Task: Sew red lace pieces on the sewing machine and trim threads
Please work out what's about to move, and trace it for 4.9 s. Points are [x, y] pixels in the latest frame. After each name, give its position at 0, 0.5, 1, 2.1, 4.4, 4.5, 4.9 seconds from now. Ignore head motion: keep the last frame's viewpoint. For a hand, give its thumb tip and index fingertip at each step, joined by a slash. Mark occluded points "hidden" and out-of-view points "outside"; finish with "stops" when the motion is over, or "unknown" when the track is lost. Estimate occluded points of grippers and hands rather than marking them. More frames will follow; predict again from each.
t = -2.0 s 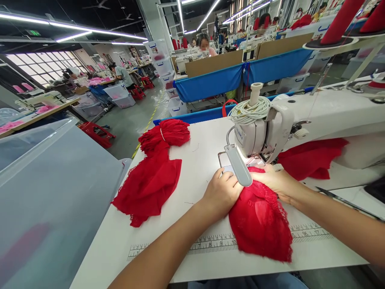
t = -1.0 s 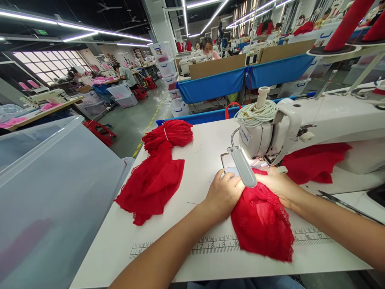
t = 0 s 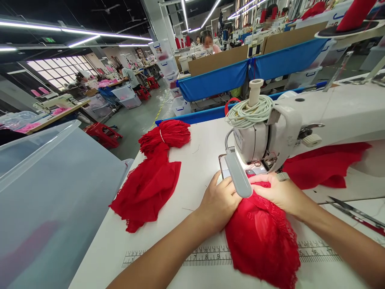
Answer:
red lace fabric piece: [262, 234] [261, 227] [262, 222] [265, 223] hidden [262, 232] [262, 231]
left hand: [240, 193]/[243, 193] [240, 192]/[245, 190] [240, 192]/[249, 183] [242, 190]/[251, 182] unknown
right hand: [251, 188]/[245, 188] [257, 185]/[247, 182] [260, 185]/[259, 191] [261, 185]/[264, 191] unknown

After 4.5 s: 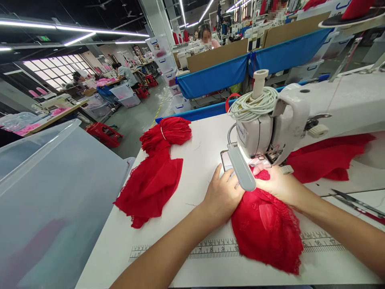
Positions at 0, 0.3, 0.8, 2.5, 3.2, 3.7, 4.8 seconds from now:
red lace fabric piece: [265, 225] [265, 224] [266, 219] [267, 216] [261, 201] [255, 202] [259, 219]
left hand: [241, 185]/[242, 185] [243, 184]/[245, 185] [247, 175]/[243, 184] [253, 174]/[248, 185] [253, 180]/[245, 184] [260, 184]/[245, 183] [245, 173]/[240, 186]
right hand: [249, 178]/[253, 178] [252, 184]/[252, 181] [251, 177]/[258, 174] [268, 184]/[260, 179] [275, 182]/[281, 192] [260, 174]/[259, 182] [268, 177]/[260, 182]

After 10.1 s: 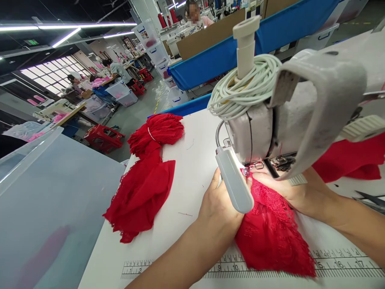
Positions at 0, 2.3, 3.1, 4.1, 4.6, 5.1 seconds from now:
red lace fabric piece: [272, 229] [274, 225] [274, 224] [275, 224] [297, 250] outside
left hand: [248, 195]/[255, 184] [243, 193]/[252, 180] [244, 193]/[252, 180] [247, 196]/[255, 186] [248, 234]/[262, 214] [272, 221]/[256, 213]

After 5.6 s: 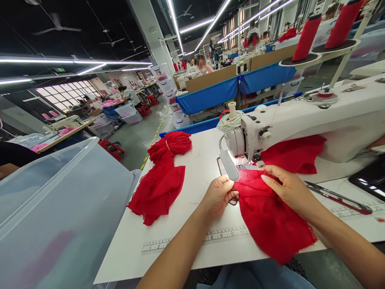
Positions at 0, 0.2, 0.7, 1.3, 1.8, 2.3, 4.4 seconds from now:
red lace fabric piece: [272, 214] [272, 212] [270, 213] [267, 214] [261, 217] [261, 220] [303, 154]
left hand: [240, 179]/[235, 184] [241, 181]/[235, 186] [243, 183]/[236, 186] [239, 180]/[235, 189] [245, 193]/[243, 196] [242, 189]/[249, 194] [286, 151]/[291, 136]
right hand: [261, 175]/[255, 171] [263, 174]/[257, 170] [267, 177]/[261, 171] [271, 185]/[263, 179] [263, 196]/[257, 196] [264, 184]/[263, 190] [314, 141]/[310, 139]

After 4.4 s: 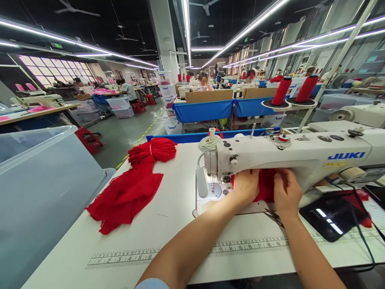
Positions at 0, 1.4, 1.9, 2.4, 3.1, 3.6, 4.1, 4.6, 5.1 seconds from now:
red lace fabric piece: [265, 185] [248, 193] stops
red lace fabric piece: [126, 198] [107, 209] [102, 259] [158, 262] [180, 255] [193, 269] [190, 261] [173, 268] [166, 267]
left hand: [255, 179]/[261, 166] [118, 192]/[117, 197] [132, 215]/[146, 210] [166, 236]/[185, 217] outside/[215, 262] [195, 218]/[192, 232] [196, 209]/[198, 217] [193, 187]/[186, 204] [186, 181]/[181, 197]

